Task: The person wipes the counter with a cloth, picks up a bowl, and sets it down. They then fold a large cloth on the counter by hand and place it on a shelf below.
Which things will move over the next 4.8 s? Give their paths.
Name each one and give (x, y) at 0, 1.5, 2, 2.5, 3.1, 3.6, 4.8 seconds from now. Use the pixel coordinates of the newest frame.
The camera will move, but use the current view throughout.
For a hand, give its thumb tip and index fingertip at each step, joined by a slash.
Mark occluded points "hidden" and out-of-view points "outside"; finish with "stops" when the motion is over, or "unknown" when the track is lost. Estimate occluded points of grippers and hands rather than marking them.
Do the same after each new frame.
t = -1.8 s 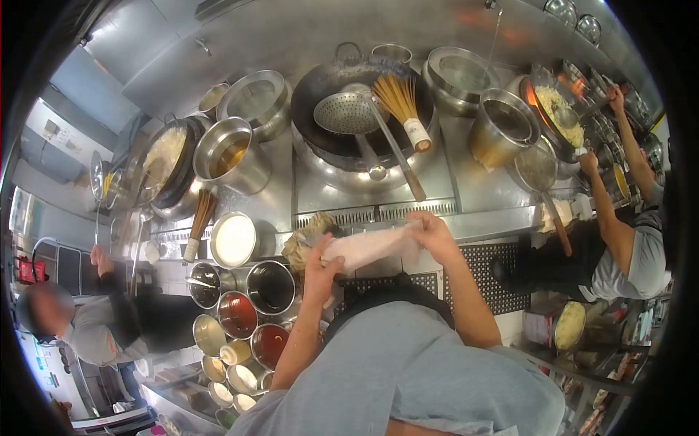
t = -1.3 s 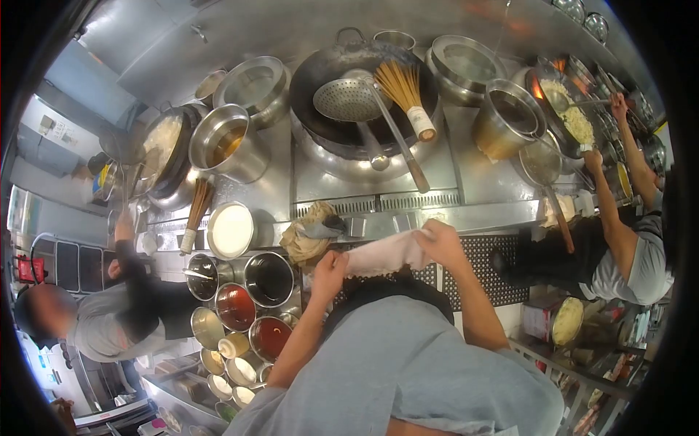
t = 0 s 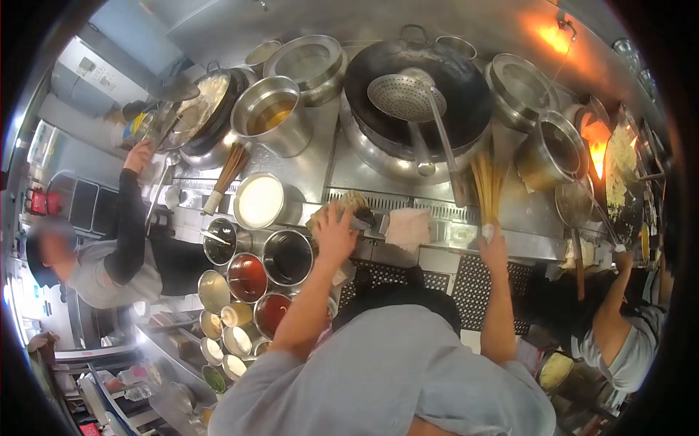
small pale pink cloth: (408, 228) (408, 228) (408, 228) (413, 239) (544, 243) (517, 240) (505, 312)
large tan cloth: (341, 211) (342, 216) (337, 205) (418, 265) (494, 272) (499, 266) (497, 265)
dark grey rag: (364, 216) (479, 228) (476, 230) (498, 231) (502, 231) (499, 223) (495, 225)
left hand: (351, 230)/(349, 209) (335, 232)/(329, 221) (328, 213)/(321, 199) (428, 240)/(431, 226) (504, 253)/(499, 230) (506, 244)/(499, 229) (506, 247)/(501, 222)
right hand: (482, 238)/(497, 218) (475, 246)/(491, 218) (479, 238)/(493, 219) (411, 258)/(413, 246) (532, 243)/(538, 236) (499, 248)/(511, 231) (508, 309)/(507, 301)

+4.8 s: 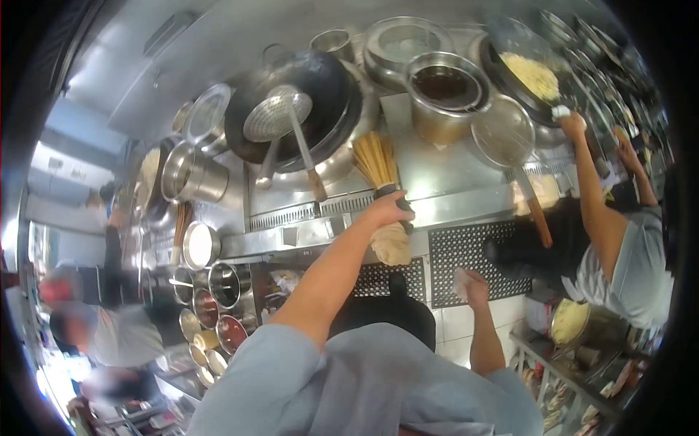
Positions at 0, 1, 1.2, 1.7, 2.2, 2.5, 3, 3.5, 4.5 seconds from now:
small pale pink cloth: (461, 284) (240, 244) (231, 244) (275, 241) hidden hidden hidden hidden hidden
large tan cloth: (391, 244) (268, 329) (274, 326) (243, 305) (261, 352) (293, 409) outside outside (412, 429)
bamboo wok brush: (379, 168) (349, 173) (349, 173) (349, 173) hidden hidden hidden hidden hidden
dark grey rag: (393, 201) (374, 218) (374, 218) (374, 218) hidden hidden hidden hidden hidden
left hand: (409, 220)/(402, 195) (271, 340)/(268, 327) (276, 337)/(272, 324) (241, 325)/(233, 303) (274, 368)/(262, 361) (296, 409)/(293, 406) outside outside outside
right hand: (461, 280)/(459, 272) (254, 254)/(240, 244) (246, 257)/(230, 255) (288, 245)/(277, 237) (251, 344)/(252, 346) (283, 406)/(278, 408) (305, 433)/(306, 434) (303, 435)/outside outside

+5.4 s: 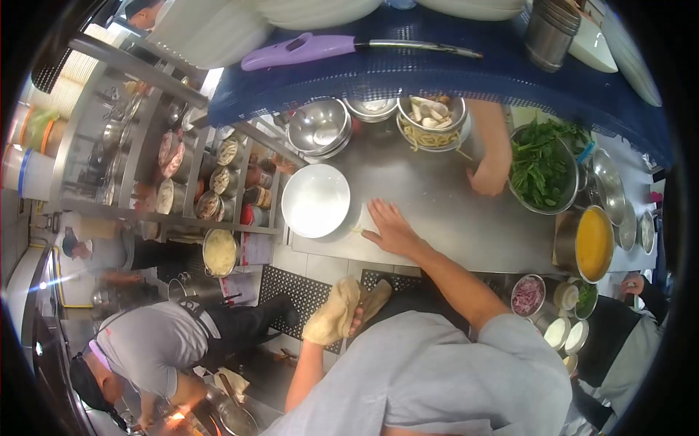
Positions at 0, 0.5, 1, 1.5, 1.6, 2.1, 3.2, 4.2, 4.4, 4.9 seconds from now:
large tan cloth: (333, 314) (323, 354) (354, 317) (363, 344) (362, 337) (342, 363) (347, 367) (342, 388) (341, 389) (332, 362)
off-white wiping rag: hidden hidden hidden hidden hidden (482, 196) (443, 286) (393, 160) (361, 232) (497, 237)
left hand: (342, 301)/(355, 304) (350, 323)/(350, 321) (377, 304)/(372, 298) (379, 325)/(375, 318) (380, 325)/(377, 318) (362, 358)/(364, 349) (367, 362)/(371, 352) (358, 378)/(351, 365) (357, 381)/(350, 367) (350, 355)/(347, 335)
right hand: (366, 233)/(373, 207) (412, 219)/(411, 211) (471, 95)/(476, 91) (483, 85)/(488, 83) (491, 89)/(496, 88) (487, 227)/(498, 219) (471, 257)/(472, 244) (370, 174)/(368, 161) (352, 259)/(354, 254) (497, 227)/(509, 216)

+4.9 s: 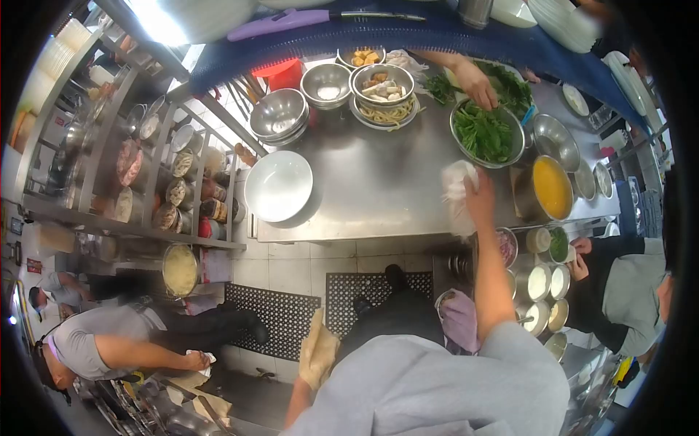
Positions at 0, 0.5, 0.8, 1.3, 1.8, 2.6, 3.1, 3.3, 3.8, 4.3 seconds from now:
large tan cloth: (318, 351) (317, 366) (329, 360) (326, 356) (351, 338) (488, 362) (520, 52) (472, 27) (408, 223) (390, 180)
off-white wiping rag: (459, 194) (431, 164) (355, 163) (357, 219) (331, 123) stops
left hand: (337, 339)/(328, 319) (332, 354)/(331, 348) (344, 351)/(340, 343) (337, 349)/(336, 341) (340, 344)/(345, 336) (340, 361)/(293, 318) unknown
right hand: (457, 183)/(465, 172) (429, 173)/(435, 160) (359, 184)/(358, 169) (333, 210)/(328, 187) (350, 318)/(349, 312) (569, 286)/(575, 245) unknown

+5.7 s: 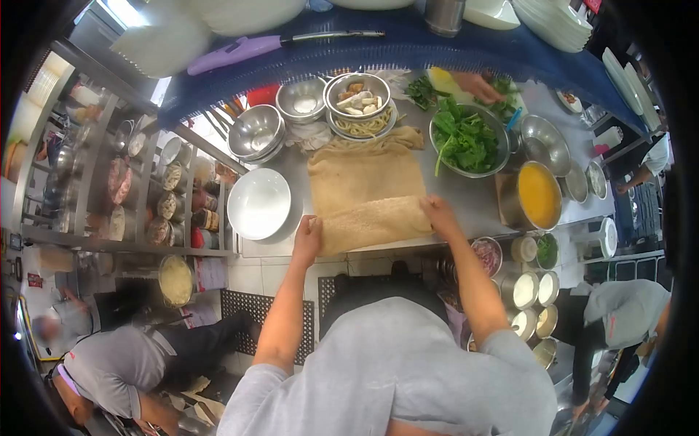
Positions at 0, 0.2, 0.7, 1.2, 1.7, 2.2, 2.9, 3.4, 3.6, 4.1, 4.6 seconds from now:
large tan cloth: (367, 196) (367, 195) (369, 193) (368, 196) (370, 190) (375, 195) (373, 205) (377, 199) (374, 183) (375, 185) (375, 202)
left hand: (320, 222)/(318, 220) (324, 220)/(319, 217) (330, 262)/(328, 244) (315, 247)/(316, 241) (316, 208)/(311, 205) (348, 238)/(335, 215) (326, 205)/(319, 195) (329, 150)/(326, 145) (306, 118)/(307, 110) (306, 121)/(304, 117) (325, 181)/(330, 177)
right hand: (423, 203)/(425, 205) (423, 198)/(427, 199) (434, 237)/(429, 225) (434, 227)/(431, 224) (428, 202)/(433, 199) (410, 229)/(422, 205) (411, 198)/(412, 186) (410, 157)/(412, 150) (418, 117)/(419, 109) (426, 110)/(428, 108) (418, 178)/(416, 173)

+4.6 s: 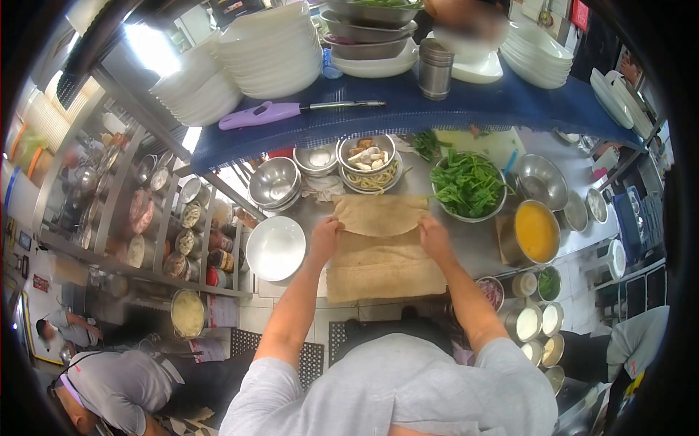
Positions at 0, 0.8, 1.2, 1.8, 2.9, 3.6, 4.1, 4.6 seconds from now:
left hand: (337, 230)/(342, 226) (352, 264)/(351, 257) (340, 249)/(339, 245) (320, 179)/(323, 175) (333, 215)/(327, 212) (358, 227)/(356, 223) (346, 205)/(345, 201) (349, 235)/(349, 229)
right hand: (422, 226)/(420, 221) (422, 253)/(422, 248) (431, 243)/(429, 234) (430, 166)/(428, 160) (406, 219)/(412, 201) (421, 210)/(420, 205) (420, 200)/(416, 195) (411, 229)/(407, 221)

